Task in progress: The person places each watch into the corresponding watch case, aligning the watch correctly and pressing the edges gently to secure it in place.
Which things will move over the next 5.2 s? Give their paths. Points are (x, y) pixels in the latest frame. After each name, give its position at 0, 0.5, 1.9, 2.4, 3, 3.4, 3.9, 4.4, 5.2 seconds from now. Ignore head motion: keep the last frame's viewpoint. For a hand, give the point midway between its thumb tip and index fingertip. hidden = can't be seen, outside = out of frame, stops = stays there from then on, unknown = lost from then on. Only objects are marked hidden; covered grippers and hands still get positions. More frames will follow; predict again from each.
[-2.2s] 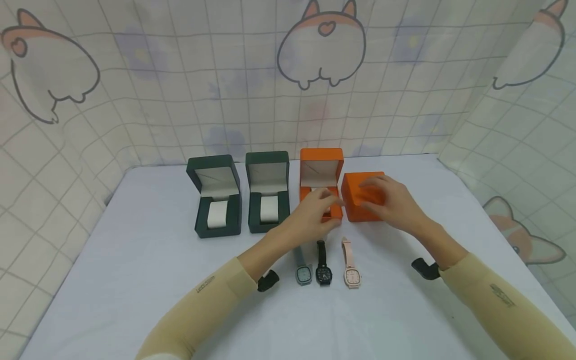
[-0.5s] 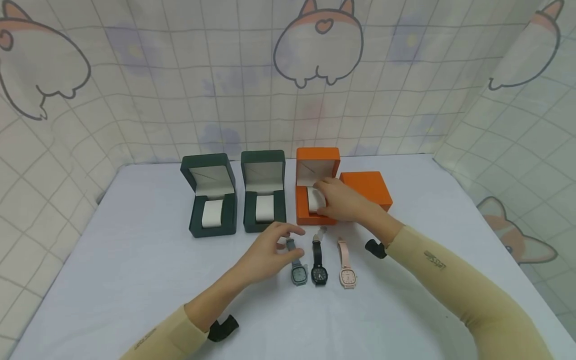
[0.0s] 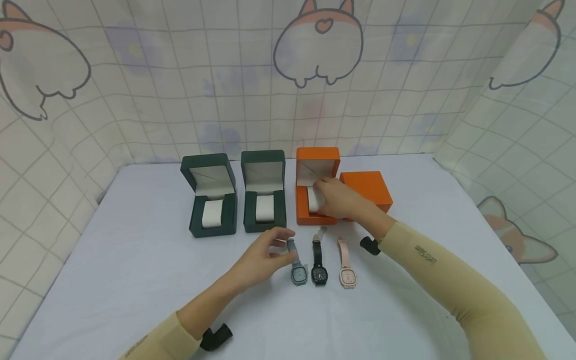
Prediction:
blue-gray wristwatch: (299, 272) (299, 272) (299, 273) (300, 274) (300, 272) (296, 270) (293, 260) (291, 253) (291, 240)
white watch cushion: (315, 200) (315, 200) (316, 195) (318, 193) (320, 195) (320, 197) (320, 200) (317, 208) (313, 219)
left hand: (294, 242) (289, 242) (294, 254) (297, 257) (297, 257) (293, 253) (289, 246) (287, 240) (286, 228)
right hand: (313, 198) (314, 198) (316, 193) (317, 192) (318, 192) (320, 195) (319, 199) (318, 206) (313, 218)

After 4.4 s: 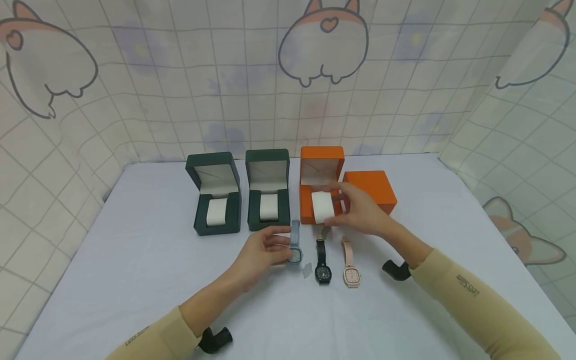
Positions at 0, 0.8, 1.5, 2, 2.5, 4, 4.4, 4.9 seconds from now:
blue-gray wristwatch: (295, 252) (295, 239) (296, 235) (298, 233) (302, 228) (304, 216) stops
white watch cushion: (322, 207) (317, 218) (313, 223) (313, 224) (312, 221) (313, 214) stops
left hand: (291, 238) (291, 227) (292, 222) (294, 221) (297, 217) (300, 219) (300, 220) (297, 216)
right hand: (322, 205) (318, 217) (315, 219) (312, 221) (313, 217) (316, 211) stops

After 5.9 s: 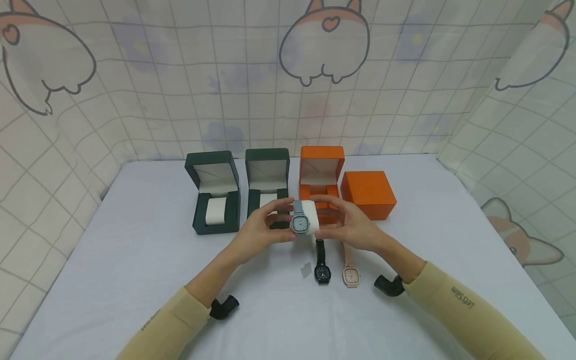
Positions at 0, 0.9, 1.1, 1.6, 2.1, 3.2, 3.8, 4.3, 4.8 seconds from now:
blue-gray wristwatch: (300, 223) (303, 223) (304, 223) (303, 222) (302, 219) (302, 214) (302, 211) (306, 208) (311, 204)
white watch cushion: (306, 218) (304, 217) (304, 217) (303, 216) (302, 216) (302, 217) (302, 216) (305, 213) (310, 207)
left hand: (294, 217) (296, 216) (297, 216) (297, 216) (301, 219) (302, 212) (301, 209) (304, 206) (306, 204)

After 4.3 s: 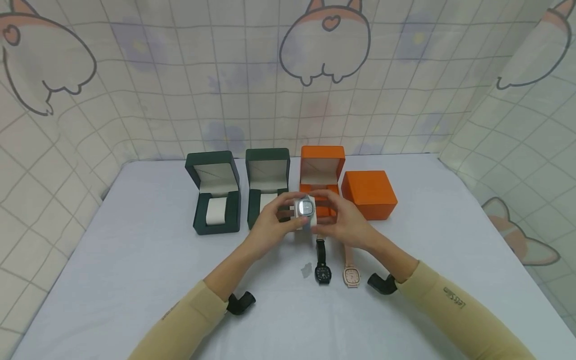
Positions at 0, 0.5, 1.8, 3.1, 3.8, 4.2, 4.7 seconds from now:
blue-gray wristwatch: (306, 208) (312, 204) (319, 193) (320, 196) stops
white watch cushion: (305, 213) (311, 207) (320, 196) (320, 200) stops
left hand: (305, 206) (306, 204) (303, 210) (303, 212) (307, 198) (311, 185) (315, 173)
right hand: (308, 211) (313, 206) (323, 193) (322, 198) (328, 192) (335, 176) (335, 156)

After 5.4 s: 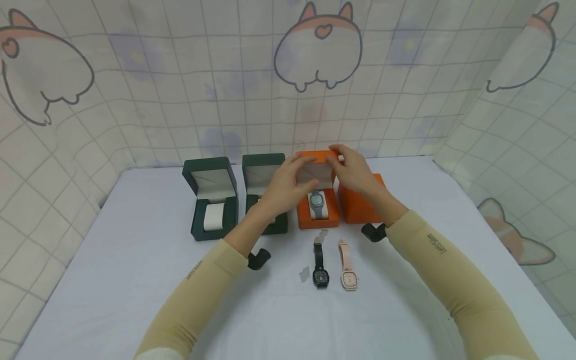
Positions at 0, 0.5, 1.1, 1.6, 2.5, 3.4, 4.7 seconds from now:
orange watch box: (318, 189) (318, 190) (318, 193) (319, 195) (319, 199) stops
left hand: (314, 170) (315, 168) (309, 164) (311, 166) (313, 174) (315, 180) (315, 188)
right hand: (326, 153) (325, 157) (327, 163) (325, 168) (325, 175) (325, 180) (325, 188)

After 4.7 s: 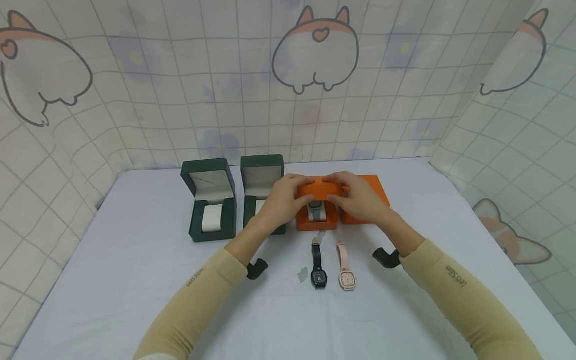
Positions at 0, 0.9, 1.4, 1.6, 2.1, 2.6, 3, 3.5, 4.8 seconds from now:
left hand: (313, 189) (312, 199) (309, 209) (309, 210) (303, 211) (288, 208) (278, 209) (271, 207) (267, 210)
right hand: (323, 189) (322, 200) (322, 208) (321, 209) (327, 211) (341, 219) (343, 231) (341, 246) (341, 264)

